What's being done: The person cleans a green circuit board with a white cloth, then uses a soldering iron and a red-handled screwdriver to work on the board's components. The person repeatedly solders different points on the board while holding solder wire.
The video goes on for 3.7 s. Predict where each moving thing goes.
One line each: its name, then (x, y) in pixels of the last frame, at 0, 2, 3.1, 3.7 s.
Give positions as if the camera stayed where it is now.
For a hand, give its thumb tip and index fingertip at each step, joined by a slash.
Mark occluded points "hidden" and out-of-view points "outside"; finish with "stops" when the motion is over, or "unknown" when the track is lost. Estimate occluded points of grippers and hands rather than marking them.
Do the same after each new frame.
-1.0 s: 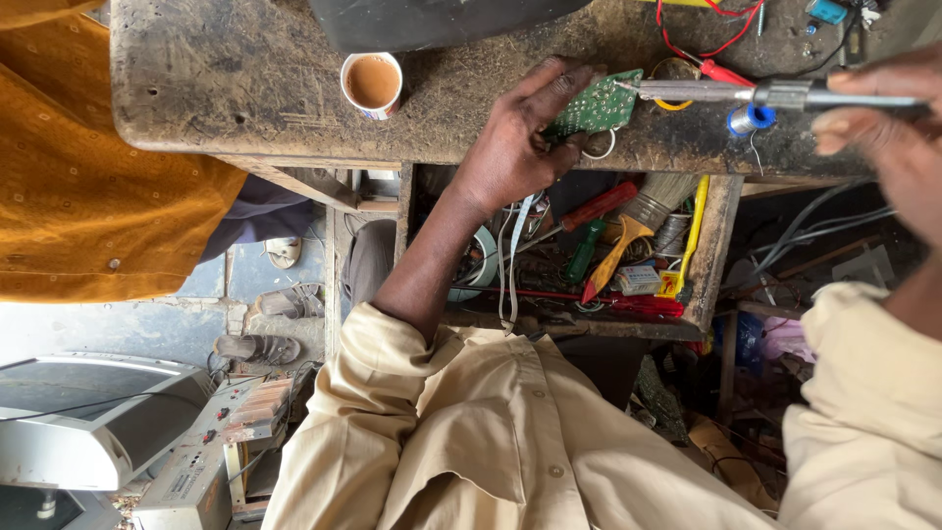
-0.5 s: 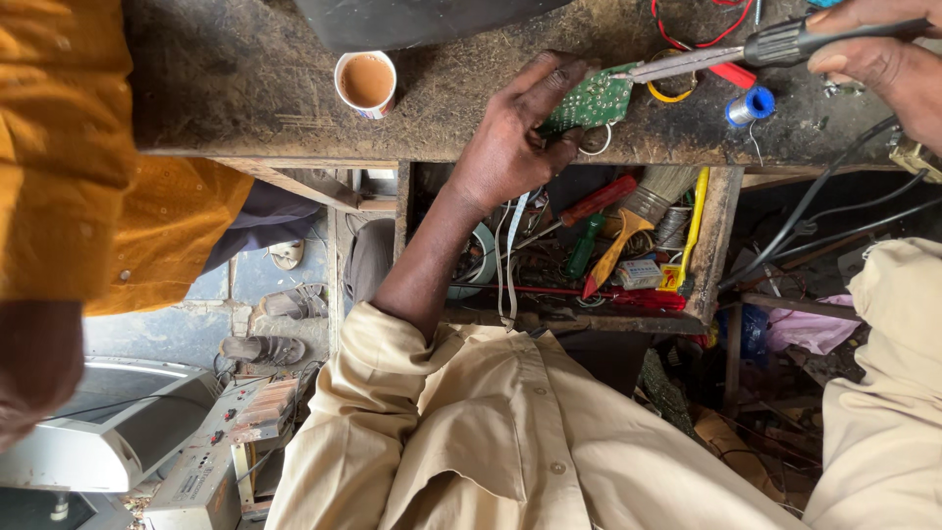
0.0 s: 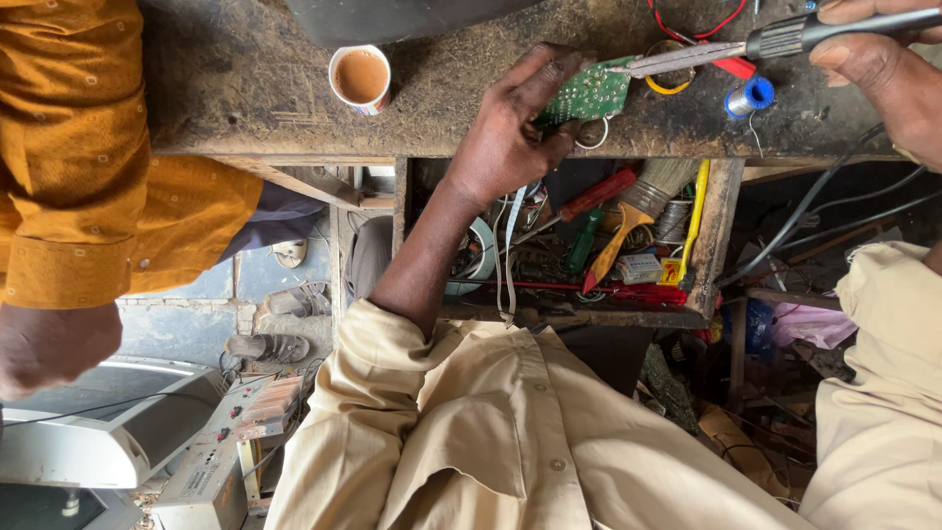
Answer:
green circuit board with white wires: (587, 91) (605, 70) (589, 193) (580, 59)
soldering iron: (773, 40) hidden (879, 312) (879, 331)
left hand: (570, 134)/(586, 59) (575, 94)/(581, 39) (569, 205)/(577, 161) (569, 67)/(566, 29)
right hand: (836, 50)/(834, 39) (909, 297)/(873, 299) (914, 364)/(877, 371) (915, 374)/(906, 365)

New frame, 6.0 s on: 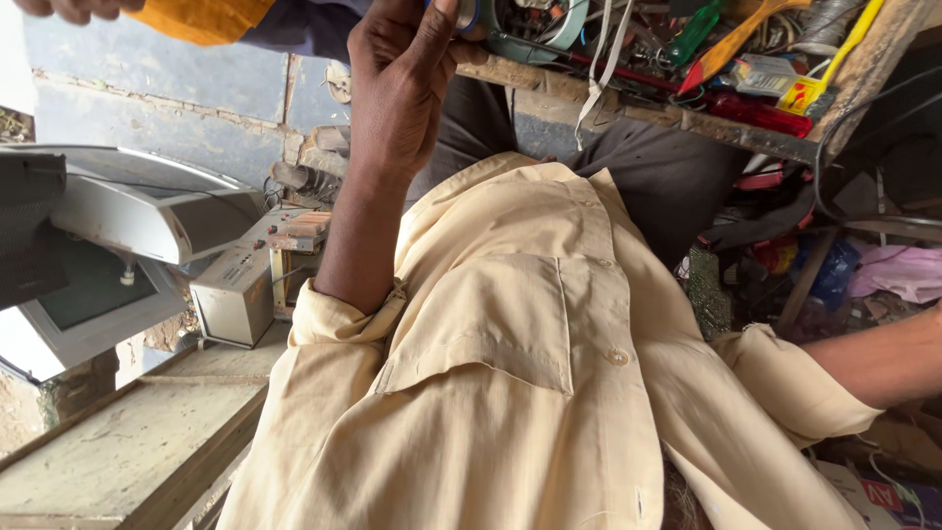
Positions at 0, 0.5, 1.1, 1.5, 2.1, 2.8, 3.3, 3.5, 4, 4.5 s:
blue spool of solder wire: (464, 15) (458, 14) outside outside outside outside outside outside outside outside

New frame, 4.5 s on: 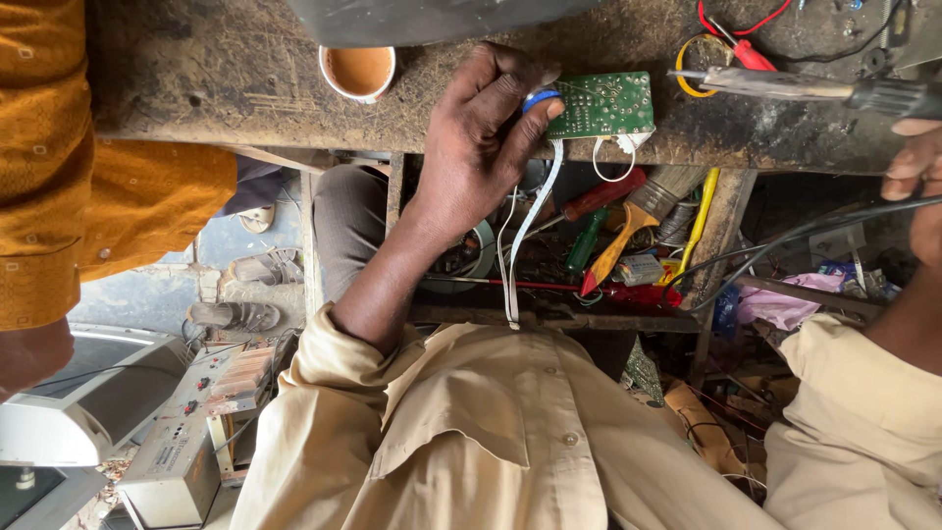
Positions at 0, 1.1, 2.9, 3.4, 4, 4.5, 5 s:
soldering iron: (868, 94) (781, 100) hidden hidden (911, 130) (870, 133) (822, 137)
blue spool of solder wire: (540, 97) (545, 102) hidden hidden (457, 197) (583, 81) (581, 83)
left hand: (556, 111)/(550, 74) (559, 114)/(556, 72) (148, 206)/(116, 225) unknown
right hand: outside/(901, 163) (868, 103)/(861, 111) unknown

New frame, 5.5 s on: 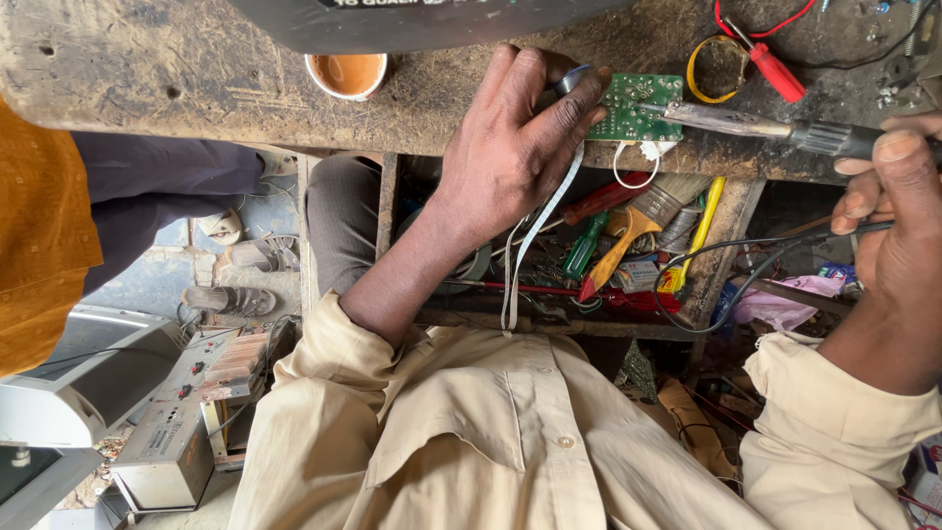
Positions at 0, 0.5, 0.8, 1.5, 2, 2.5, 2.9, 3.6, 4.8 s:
soldering iron: (810, 135) (806, 129) (815, 111) (819, 108) (817, 114) (823, 108) (821, 108) (821, 110) (814, 115)
right hand: (892, 149)/(888, 151) (881, 134)/(885, 133) (888, 110)/(902, 110) (896, 117)/(896, 107) (893, 125)/(885, 115) (897, 115)/(893, 115) (892, 114)/(896, 101) (893, 117)/(899, 98) (884, 122)/(888, 96)

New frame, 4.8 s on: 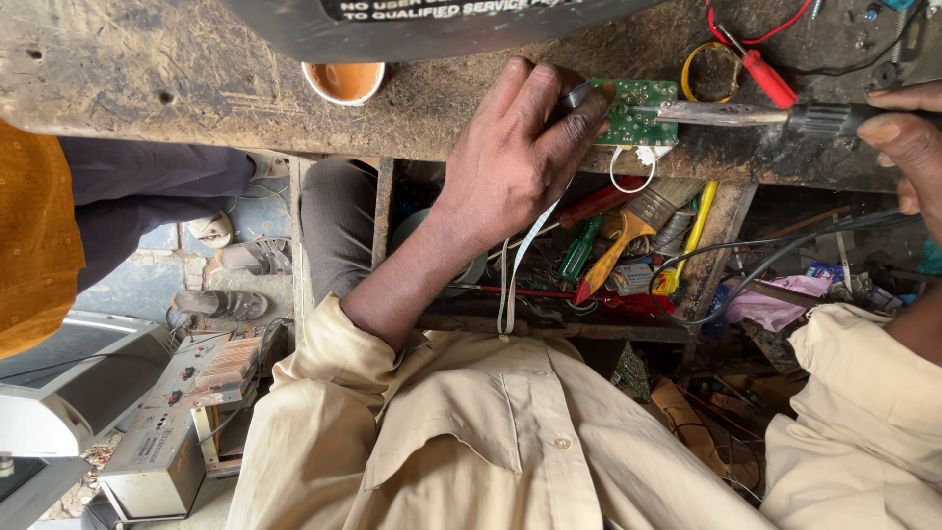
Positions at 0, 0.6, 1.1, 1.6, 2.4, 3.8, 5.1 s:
soldering iron: (807, 119) (800, 120) (799, 123) (802, 126) (806, 132) (795, 136) (785, 138)
blue spool of solder wire: (577, 94) (576, 93) (574, 85) (566, 44) (584, 74) (601, 61) (594, 60)
left hand: (595, 133)/(612, 88) (592, 133)/(611, 86) (595, 126)/(605, 74) (587, 74)/(583, 26) (597, 110)/(600, 69) (612, 93)/(615, 52) (608, 98)/(608, 61)

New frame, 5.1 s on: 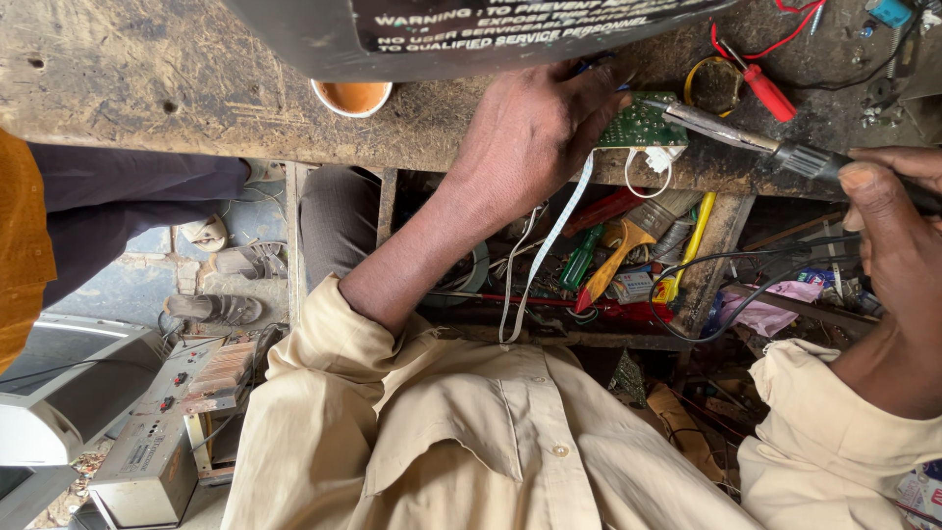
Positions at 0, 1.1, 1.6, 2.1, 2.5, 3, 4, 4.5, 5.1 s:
green circuit board with white wires: (639, 121) (639, 121) (639, 121) (639, 121) (639, 121) (639, 121) (643, 155) stops
soldering iron: (792, 155) (800, 143) (796, 144) (799, 148) (794, 152) (929, 154) (896, 228) (854, 220) (834, 184)
blue spool of solder wire: (601, 74) (604, 72) (603, 72) (604, 73) (602, 74) (591, 97) (567, 143) (559, 168) (555, 152)
left hand: (614, 111)/(615, 75) (615, 114)/(616, 85) (615, 112)/(621, 80) (620, 114)/(627, 75) (621, 112)/(631, 73) (592, 71)/(597, 65) (603, 202)/(606, 133) (616, 207)/(594, 147) (561, 160)/(559, 113)
right hand: (851, 167)/(854, 153) (861, 153)/(862, 142) (859, 154)/(858, 144) (877, 150)/(878, 142) (880, 155)/(878, 146) outside/(930, 257) outside/(920, 293) (933, 265)/(913, 255) (929, 222)/(911, 215)

